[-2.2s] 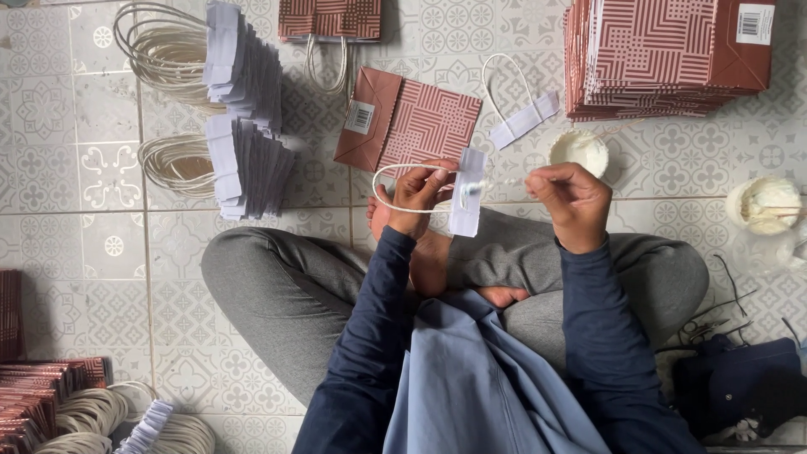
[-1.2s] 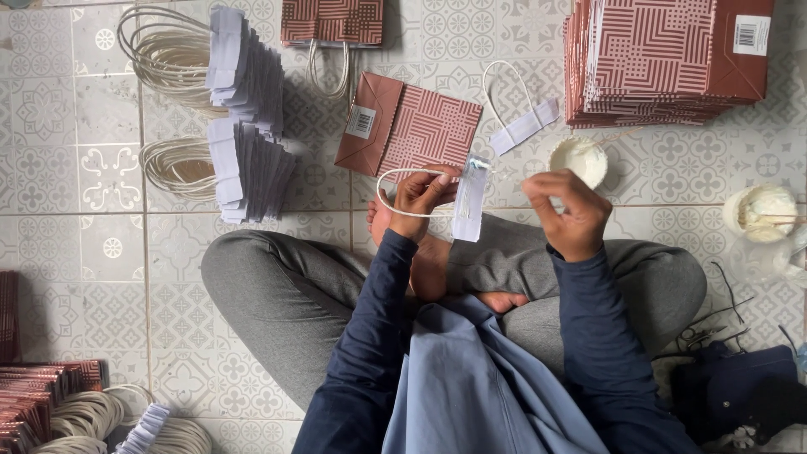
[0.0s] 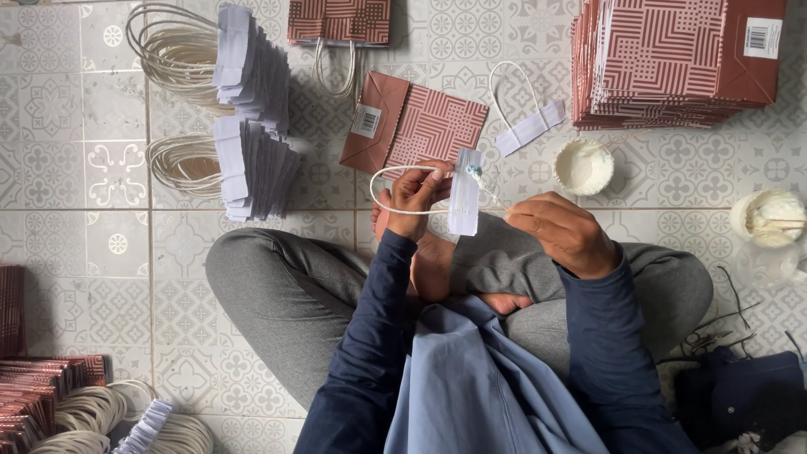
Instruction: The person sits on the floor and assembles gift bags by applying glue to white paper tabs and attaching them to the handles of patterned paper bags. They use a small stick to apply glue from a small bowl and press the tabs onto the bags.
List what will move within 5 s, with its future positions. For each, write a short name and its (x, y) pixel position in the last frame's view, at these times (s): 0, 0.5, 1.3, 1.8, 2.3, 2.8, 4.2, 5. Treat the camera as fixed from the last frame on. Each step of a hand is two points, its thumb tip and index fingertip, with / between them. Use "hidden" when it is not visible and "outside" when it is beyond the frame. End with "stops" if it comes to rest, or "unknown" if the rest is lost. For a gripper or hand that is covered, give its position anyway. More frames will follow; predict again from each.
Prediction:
white cord handle with paper tab: (436, 190) (435, 189) (429, 185) (425, 182) (423, 182) (426, 183) (456, 170) (597, 199)
glue stick brush with blue tip: (498, 202) (511, 189) (497, 191) (494, 212) (487, 212) (496, 208) (608, 177) (622, 166)
left hand: (441, 167)/(448, 166) (437, 167)/(446, 166) (429, 163)/(435, 161) (421, 161)/(429, 158) (421, 161)/(428, 158) (424, 161)/(431, 159) (448, 171)/(454, 171) (450, 178)/(441, 154)
right hand: (515, 215)/(506, 223) (526, 203)/(521, 201) (527, 199)/(517, 195) (525, 216)/(518, 214) (519, 211)/(513, 208) (526, 203)/(519, 199) (637, 189)/(633, 181) (573, 179)/(575, 172)

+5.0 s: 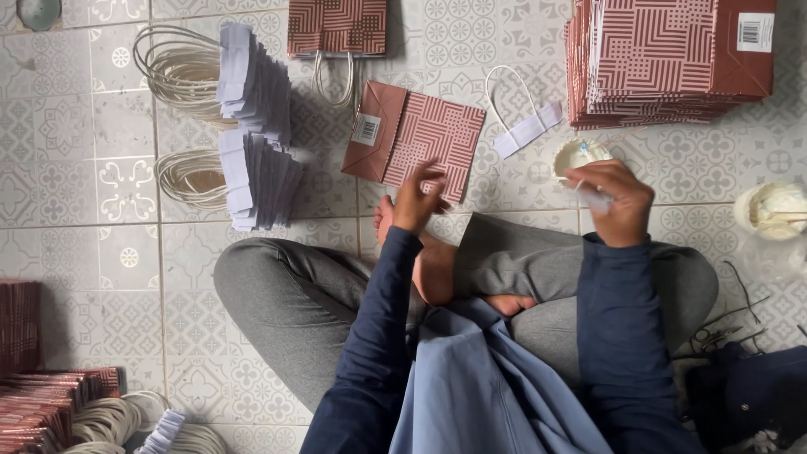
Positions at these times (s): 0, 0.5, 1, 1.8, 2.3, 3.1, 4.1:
white cord handle with paper tab: (593, 197) (588, 137) (505, 167) (478, 182) (481, 176) (475, 184) (475, 186)
left hand: (448, 181)/(438, 158) (454, 174)/(442, 136) (439, 177)/(439, 170) (434, 171)/(431, 167) (438, 171)/(436, 167) (447, 180)/(446, 177) (450, 181)/(447, 180)
right hand: (568, 178)/(569, 171) (601, 162)/(587, 177) (520, 177)/(524, 199) (486, 190)/(490, 198) (484, 191)/(494, 203) (485, 204)/(486, 208) (485, 204)/(488, 210)

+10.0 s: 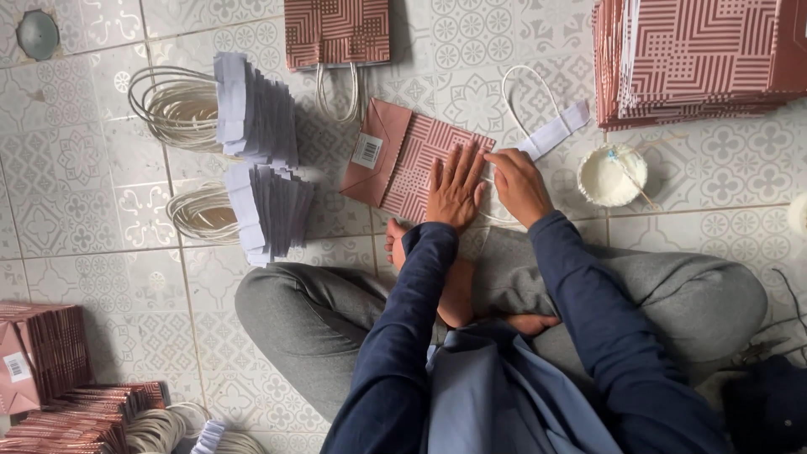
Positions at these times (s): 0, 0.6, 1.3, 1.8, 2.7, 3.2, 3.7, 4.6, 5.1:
red patterned paper bag: (419, 161) (417, 162) (428, 157) (432, 157) (432, 157) (432, 150) stops
white cord handle with paper tab: (493, 202) (493, 202) (507, 207) (497, 216) (494, 212) (484, 187) (475, 176) (468, 161) (468, 158)
white cord handle with paper tab: (542, 115) (542, 115) (542, 115) (537, 121) (637, 185) (554, 239) (500, 212) (495, 199) (508, 255)
left hand: (486, 185)/(486, 153) (483, 180)/(483, 152) (414, 198)/(384, 172) (425, 204)/(392, 179) (463, 209)/(453, 184) (458, 197)/(458, 189) (455, 190)/(458, 180) (446, 181)/(446, 178) (449, 179)/(445, 182)
right hand: (494, 169)/(482, 157) (481, 146)/(485, 125) (440, 222)/(433, 211) (558, 97)/(548, 99) (639, 191)/(652, 184) (570, 232)/(567, 221) (512, 213)/(513, 205) (511, 190)/(509, 184) (499, 240)/(495, 235)

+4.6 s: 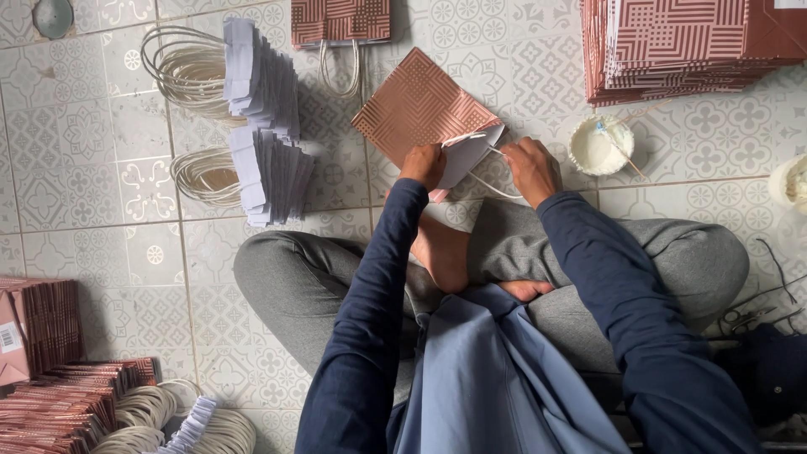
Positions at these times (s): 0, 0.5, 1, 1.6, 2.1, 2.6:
white cord handle with paper tab: (463, 137) (463, 135) (454, 126) (465, 137) (471, 143) (479, 156)
white cord handle with paper tab: (488, 165) (500, 211) (477, 219) (495, 167) (484, 172) (484, 182)
left hand: (441, 153)/(441, 152) (444, 152)/(440, 156) (440, 147)/(435, 152) (446, 154)/(440, 155) (447, 159)/(449, 151) (453, 167)/(453, 156)
right hand: (504, 157)/(502, 151) (492, 197)/(487, 193) (468, 203)/(464, 201) (517, 162)/(516, 154) (499, 161)/(498, 155) (497, 158)/(498, 157)

